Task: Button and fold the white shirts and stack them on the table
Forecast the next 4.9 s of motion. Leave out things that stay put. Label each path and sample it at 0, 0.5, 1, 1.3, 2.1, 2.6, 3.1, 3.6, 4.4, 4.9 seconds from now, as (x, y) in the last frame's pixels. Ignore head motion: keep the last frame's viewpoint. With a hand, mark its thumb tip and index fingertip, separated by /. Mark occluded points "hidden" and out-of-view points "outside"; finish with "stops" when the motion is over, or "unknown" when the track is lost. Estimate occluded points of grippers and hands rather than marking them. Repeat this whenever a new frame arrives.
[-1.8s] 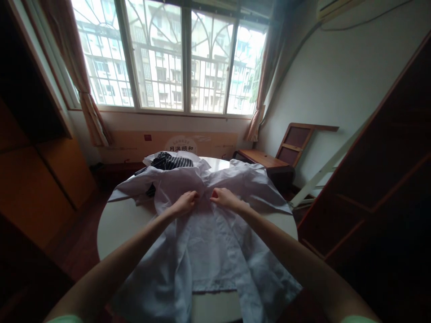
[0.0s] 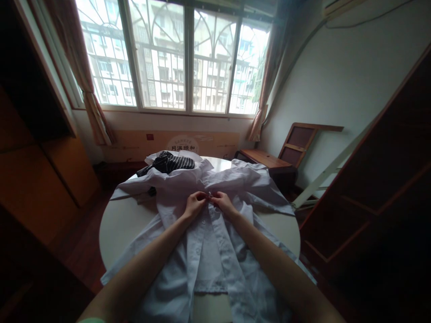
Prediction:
right hand: (209, 199)/(210, 198) (212, 199)/(213, 197) (214, 197)/(214, 197) (218, 201)/(214, 200) (213, 199)/(213, 201) (212, 199)/(213, 202) (213, 198)/(213, 203) (212, 201)/(210, 200) (212, 202)/(211, 201) (212, 212)/(215, 209)

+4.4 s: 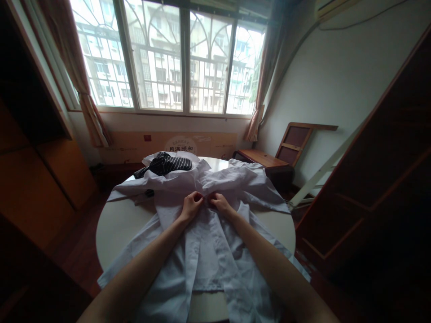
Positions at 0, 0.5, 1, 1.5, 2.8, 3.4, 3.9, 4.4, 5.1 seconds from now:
left hand: (204, 198)/(204, 199) (201, 202)/(207, 200) (198, 202)/(203, 198) (201, 221)/(201, 221) (207, 214)/(208, 215) stops
right hand: (208, 201)/(208, 200) (209, 211)/(212, 208) (209, 208)/(211, 210) (212, 220)/(213, 221) (212, 212)/(209, 212) (211, 213)/(209, 214) (210, 210)/(208, 213) (209, 213)/(209, 215) (209, 215)/(210, 217)

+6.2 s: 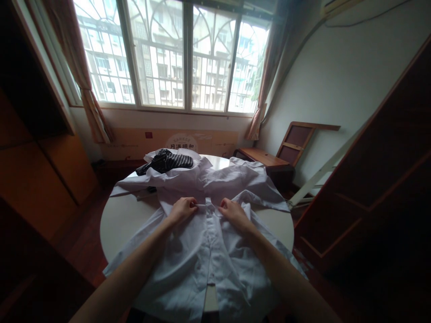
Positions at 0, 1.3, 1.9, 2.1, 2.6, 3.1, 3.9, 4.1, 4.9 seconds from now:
left hand: (197, 207)/(198, 205) (201, 211)/(203, 211) (206, 210)/(206, 211) (207, 210)/(208, 212) (208, 209)/(206, 210) (206, 209)/(208, 209) (206, 209)/(209, 207) (205, 210)/(208, 208) (207, 210)/(205, 210)
right hand: (219, 208)/(220, 206) (205, 212)/(209, 208) (210, 213)/(212, 213) (210, 208)/(212, 209) (210, 207)/(209, 210) stops

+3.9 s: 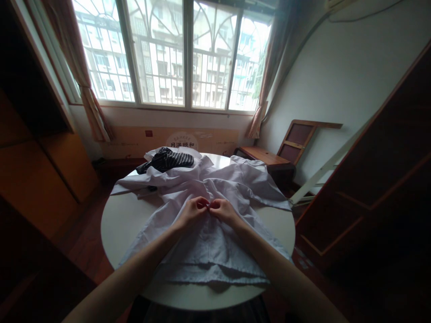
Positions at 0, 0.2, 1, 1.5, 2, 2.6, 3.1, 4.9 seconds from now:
white button-up shirt: (209, 204) (209, 204) (209, 204) (209, 204) (208, 204) (207, 204) (208, 204) (204, 211)

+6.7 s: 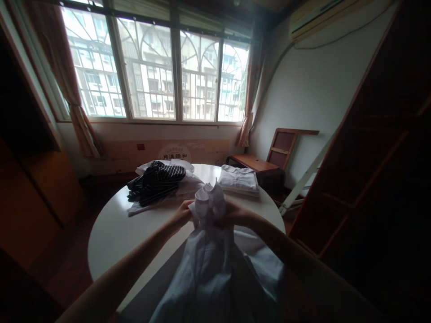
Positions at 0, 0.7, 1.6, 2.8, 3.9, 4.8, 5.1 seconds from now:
white button-up shirt: (210, 256) (215, 250) (210, 259) (193, 262) (197, 263) (195, 283) (195, 283)
left hand: (203, 208)/(201, 214) (175, 223)/(175, 221) (176, 216)/(179, 218) (124, 234)/(129, 232) (114, 227)/(106, 226) (149, 221)/(145, 234) (163, 250)/(173, 229)
right hand: (217, 226)/(207, 206) (233, 190)/(228, 197) (199, 254)/(193, 234) (254, 233)/(251, 231) unknown

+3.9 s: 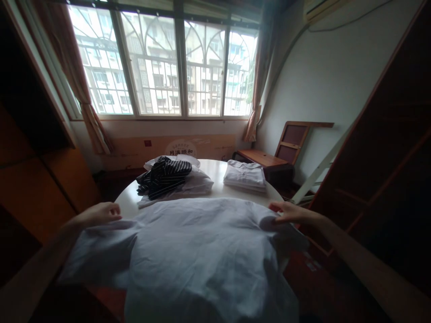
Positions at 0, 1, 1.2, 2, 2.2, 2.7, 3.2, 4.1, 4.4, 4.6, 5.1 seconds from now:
white button-up shirt: (204, 254) (202, 272) (202, 272) (207, 240) (207, 244) (212, 249) (215, 261) (212, 250) (210, 248) stops
left hand: (126, 218)/(119, 217) (158, 213)/(155, 225) (171, 240)/(181, 221) (175, 182)/(177, 177) (161, 192)/(156, 190) (128, 220)/(123, 224) unknown

